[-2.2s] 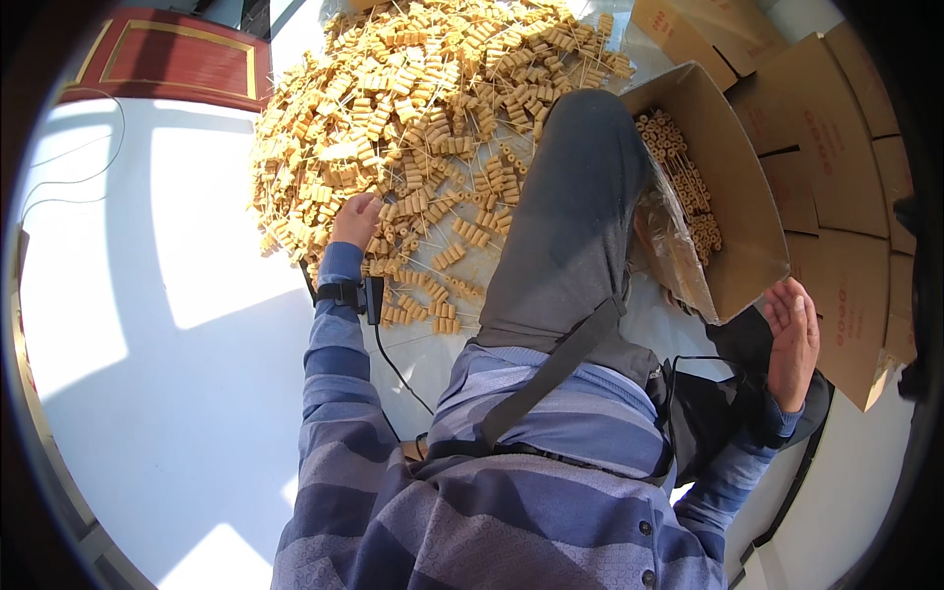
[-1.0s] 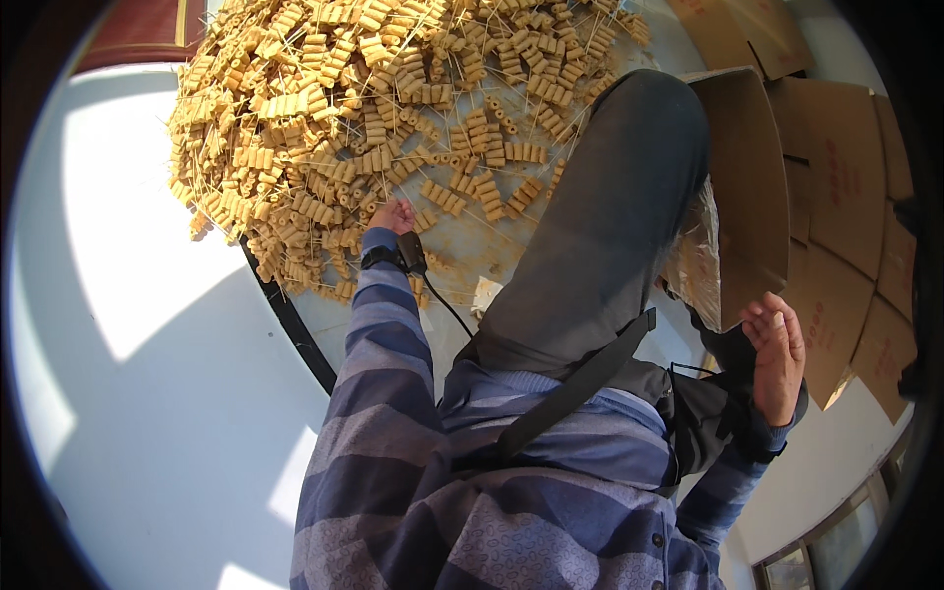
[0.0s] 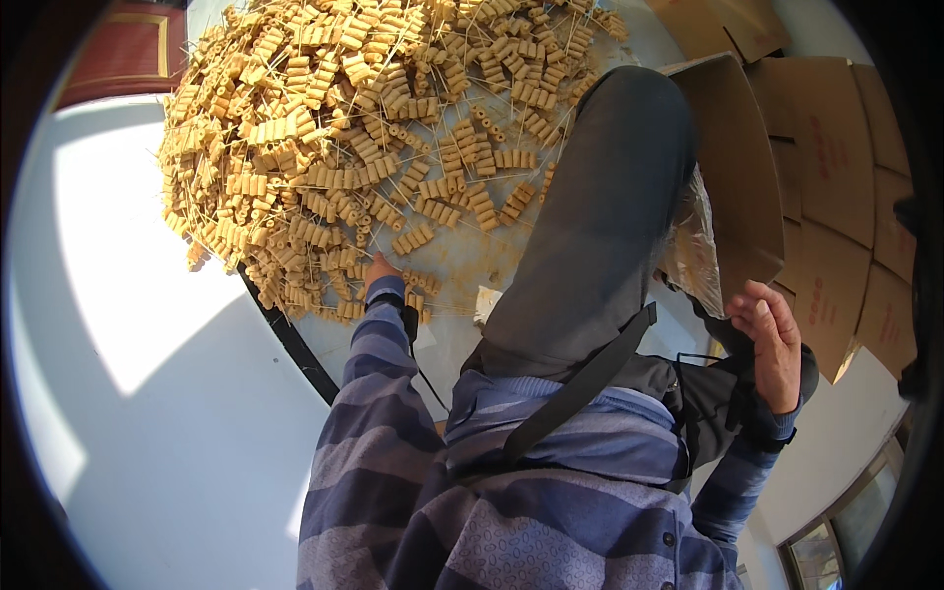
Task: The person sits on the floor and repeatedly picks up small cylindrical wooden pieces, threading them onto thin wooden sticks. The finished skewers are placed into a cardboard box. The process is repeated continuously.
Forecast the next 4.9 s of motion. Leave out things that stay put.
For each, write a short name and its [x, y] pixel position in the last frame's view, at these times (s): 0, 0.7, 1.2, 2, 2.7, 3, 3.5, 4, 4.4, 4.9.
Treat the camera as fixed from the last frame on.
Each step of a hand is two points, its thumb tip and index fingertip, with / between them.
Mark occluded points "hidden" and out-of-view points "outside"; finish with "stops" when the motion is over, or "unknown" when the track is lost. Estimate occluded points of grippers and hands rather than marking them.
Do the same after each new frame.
bunch of skewers with tan cylindrical pieces: hidden [380, 215] [360, 192] [590, 200] [624, 200] [741, 169] [772, 221] [741, 204] [743, 211] [735, 208]
left hand: [391, 269]/[377, 253] [394, 256]/[399, 271] [384, 221]/[405, 234] [591, 342]/[608, 345] [633, 347]/[613, 339] [482, 251]/[490, 249] [470, 177]/[460, 177] [380, 192]/[394, 190] [431, 218]/[436, 221] [437, 206]/[426, 192]
right hand: [763, 304]/[748, 287] [753, 288]/[734, 267] [604, 339]/[588, 309] [638, 285]/[607, 293] [628, 300]/[597, 301] [723, 265]/[685, 267] [751, 297]/[721, 298] [729, 281]/[702, 284] stops

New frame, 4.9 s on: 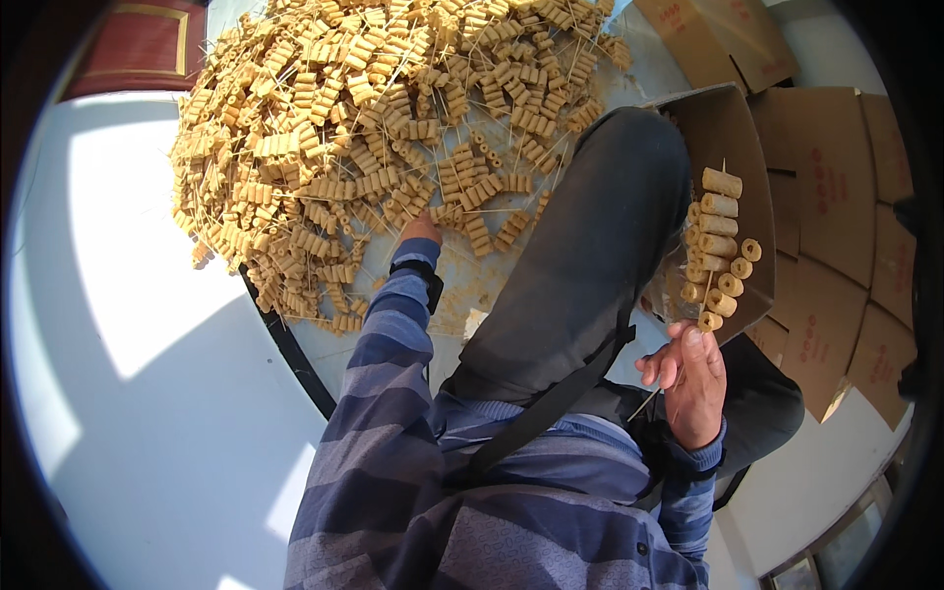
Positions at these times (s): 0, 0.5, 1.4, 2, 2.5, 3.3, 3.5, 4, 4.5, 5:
bunch of skewers with tan cylindrical pieces: [717, 251] [704, 249] [706, 250] [764, 317] [769, 324] [753, 344] [755, 344] [761, 338] [764, 339] [757, 315]
left hand: [435, 225]/[425, 210] [373, 241]/[363, 232] [575, 276]/[598, 294] [739, 382]/[724, 314] [790, 266]/[770, 234] [767, 273]/[773, 241] [765, 275]/[770, 248] [773, 304]/[759, 264] [762, 333]/[759, 294] [750, 284]/[743, 267]
right hand: [700, 328]/[672, 328] [692, 324]/[662, 328] [674, 343]/[621, 321] [705, 384]/[673, 392] [709, 388]/[674, 371] [702, 422]/[661, 411] [702, 424]/[651, 417] [729, 390]/[689, 365] [724, 388]/[704, 360] [732, 384]/[701, 345]

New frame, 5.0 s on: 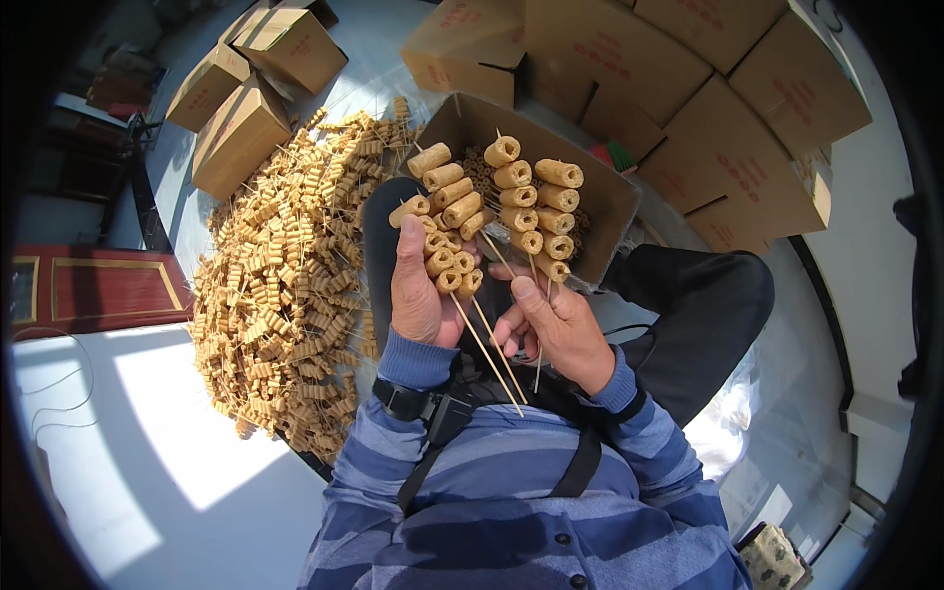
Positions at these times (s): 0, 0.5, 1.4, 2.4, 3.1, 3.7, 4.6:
bunch of skewers with tan cylindrical pieces: [487, 218] [459, 239] [462, 242] [479, 267] [481, 268] [460, 250] [456, 234]
left hand: [402, 217]/[444, 207] [371, 219]/[425, 191] [377, 232]/[438, 194] [409, 243]/[474, 220] [412, 238]/[499, 214] [400, 229]/[461, 206] [410, 234]/[458, 203]
right hand: [520, 279]/[492, 278] [513, 299]/[492, 339] [513, 293]/[502, 322] [518, 302]/[504, 327] [516, 308]/[522, 340] [493, 357]/[508, 247] [475, 332]/[495, 233]

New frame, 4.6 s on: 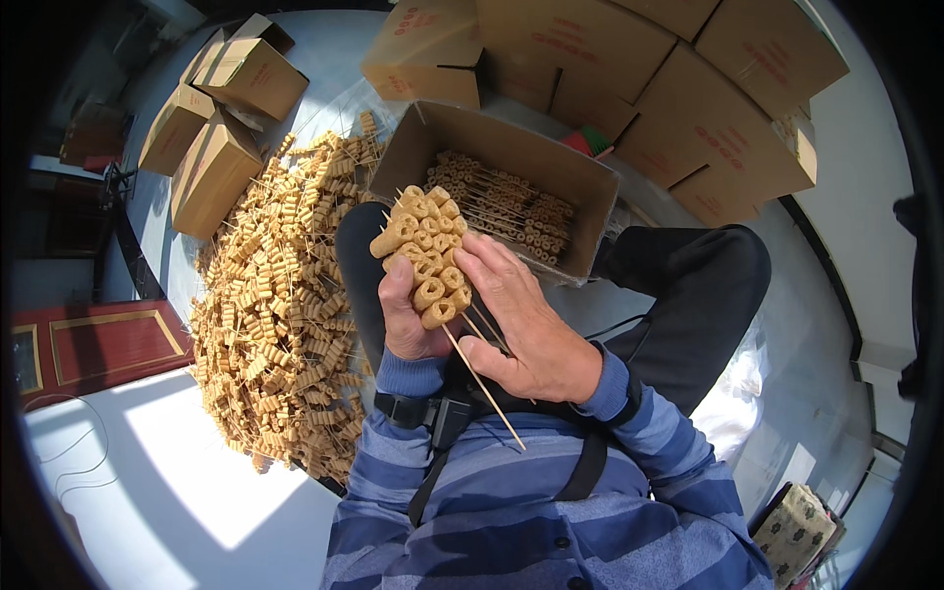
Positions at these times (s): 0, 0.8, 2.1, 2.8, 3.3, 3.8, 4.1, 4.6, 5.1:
bunch of skewers with tan cylindrical pieces: [428, 254] [490, 225] [548, 201] [537, 222] [535, 227] [537, 231] [540, 226] [536, 227] [533, 234]
left hand: [382, 260]/[427, 220] [466, 255]/[466, 210] [541, 221]/[581, 198] [536, 236]/[570, 215] [539, 236]/[563, 217] [539, 234]/[556, 222] [543, 230]/[557, 219] [514, 218]/[516, 215] [499, 230]/[504, 226]
right hand: [461, 351]/[467, 248] [488, 293]/[506, 223] [514, 292]/[514, 270] [514, 304]/[510, 281] [512, 297]/[511, 280] stops

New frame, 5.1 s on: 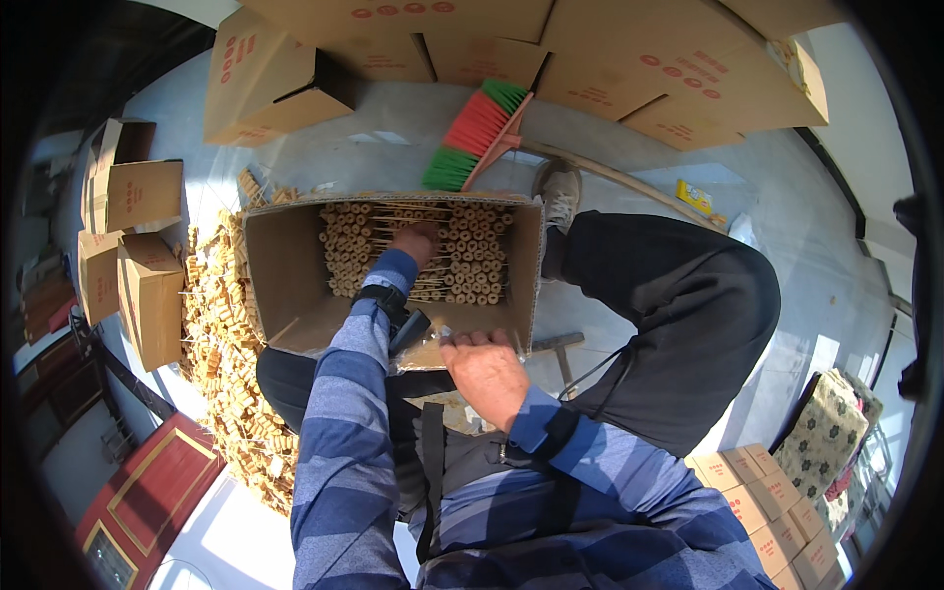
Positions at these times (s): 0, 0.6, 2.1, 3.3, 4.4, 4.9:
bunch of skewers with tan cylindrical pieces: hidden hidden [390, 388] [379, 385] [328, 425] [456, 348]
left hand: [431, 243]/[436, 233] [440, 232]/[433, 222] [422, 387]/[428, 390] [402, 365]/[412, 363] [372, 379]/[363, 369] [418, 322]/[394, 318]
right hand: [460, 364]/[454, 344] [463, 360]/[451, 341] [481, 366]/[472, 351] [471, 383]/[463, 369] [384, 444]/[375, 432] [486, 390]/[474, 380]

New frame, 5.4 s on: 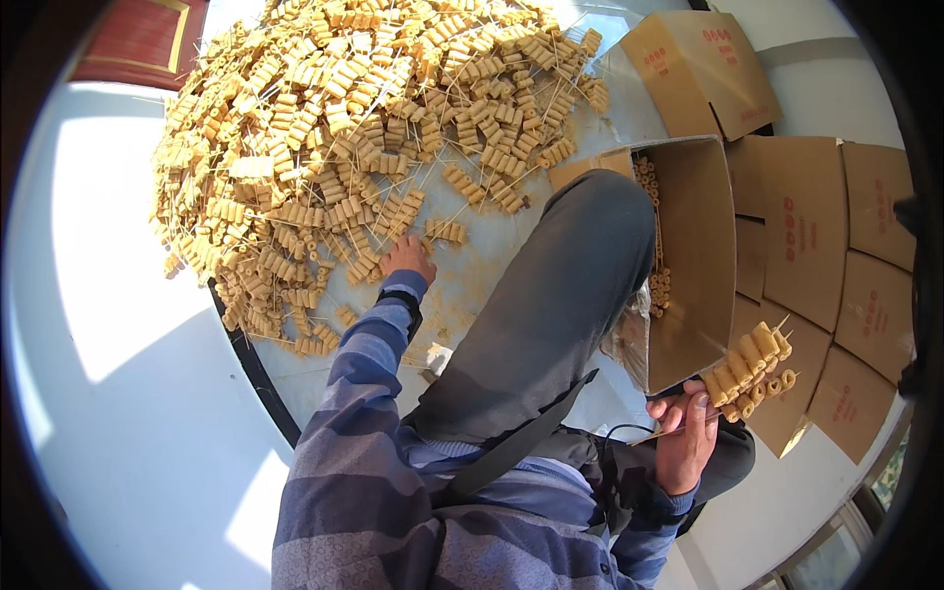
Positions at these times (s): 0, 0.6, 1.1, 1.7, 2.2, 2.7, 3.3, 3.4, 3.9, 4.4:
bunch of skewers with tan cylindrical pieces: [751, 372] [735, 353] [682, 217] [686, 329] [690, 361] [682, 367] [669, 362] stops
left hand: [427, 262]/[413, 242] [417, 254]/[402, 237] [484, 332]/[519, 295] [583, 403]/[584, 326] [651, 406]/[656, 345] [635, 374]/[647, 326] [611, 318]/[625, 298] [618, 322]/[628, 300] [616, 301]/[619, 279] [629, 331]/[626, 306]
right hand: [708, 396]/[689, 385] [685, 381]/[666, 368] [640, 326]/[599, 296] [643, 395]/[613, 402] [638, 425]/[604, 425] [640, 424]/[603, 424] [630, 418]/[596, 424] stops

